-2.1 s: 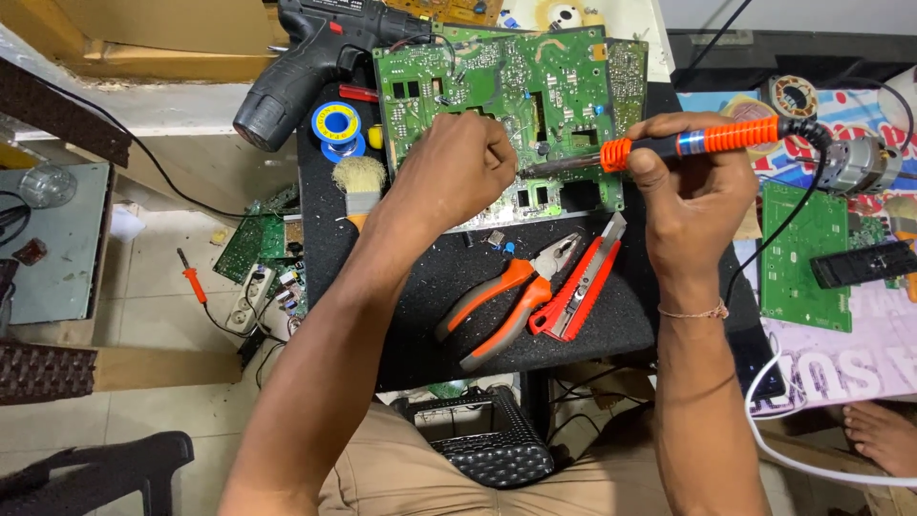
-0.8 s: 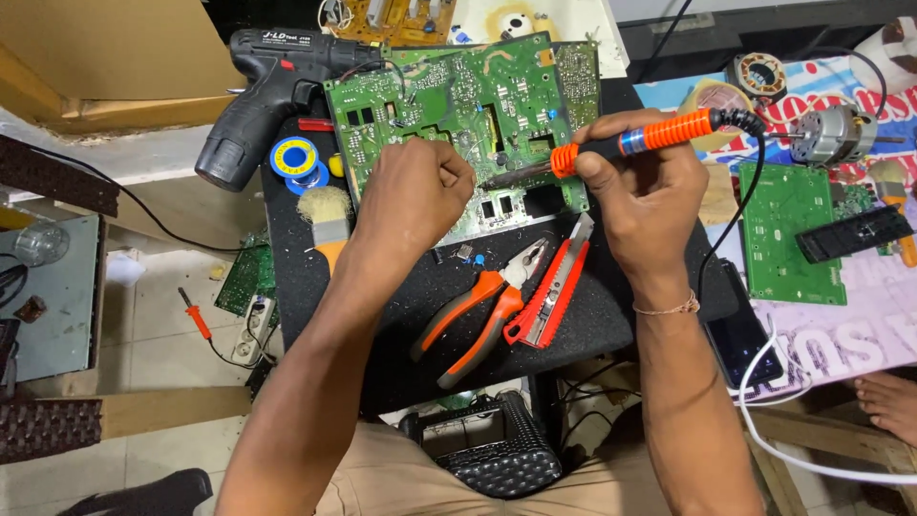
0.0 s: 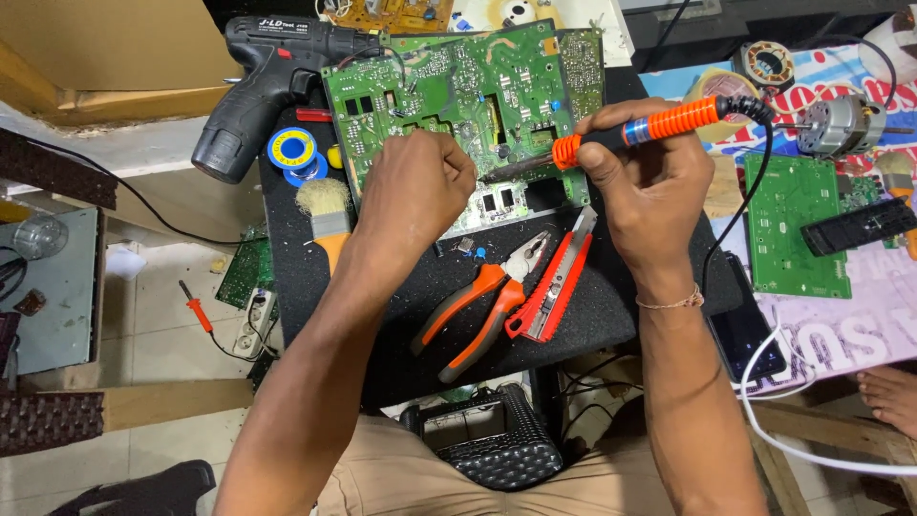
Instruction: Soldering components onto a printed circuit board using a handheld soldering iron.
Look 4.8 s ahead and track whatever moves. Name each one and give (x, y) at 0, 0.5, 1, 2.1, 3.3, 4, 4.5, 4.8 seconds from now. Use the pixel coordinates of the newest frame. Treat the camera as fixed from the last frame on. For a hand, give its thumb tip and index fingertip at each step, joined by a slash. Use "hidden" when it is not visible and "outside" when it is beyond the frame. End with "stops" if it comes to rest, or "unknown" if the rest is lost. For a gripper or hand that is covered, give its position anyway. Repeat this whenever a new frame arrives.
left hand: (458, 172)/(465, 183) (457, 170)/(464, 182) (460, 173)/(467, 179) (456, 170)/(464, 177) (461, 183)/(468, 179) (471, 167)/(471, 157) (470, 163)/(470, 165) (460, 162)/(467, 171)
right hand: (578, 139)/(599, 124) (576, 139)/(597, 124) (574, 136)/(595, 121) (582, 136)/(604, 120) (588, 135)/(609, 120) (593, 134)/(615, 120) stops

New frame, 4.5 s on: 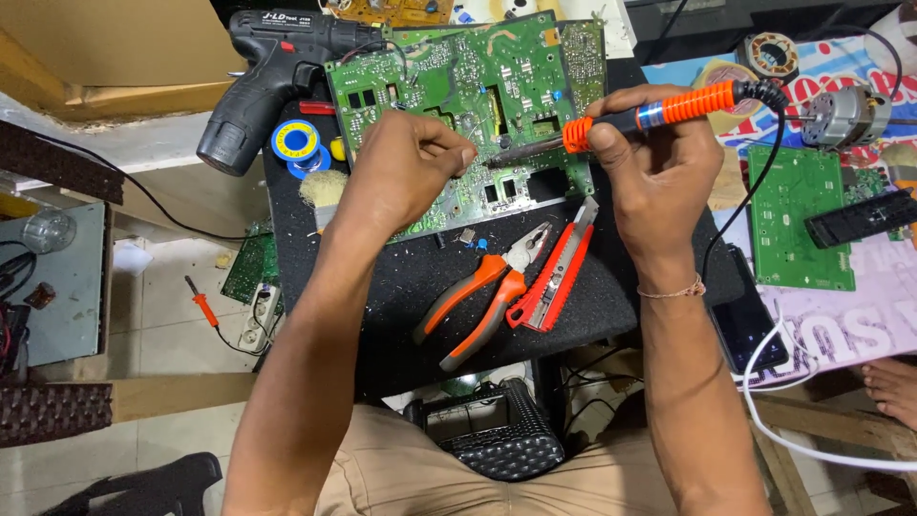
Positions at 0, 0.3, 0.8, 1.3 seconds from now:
left hand: (472, 155)/(472, 156) (462, 154)/(469, 162) (458, 165)/(465, 175) (451, 168)/(451, 186)

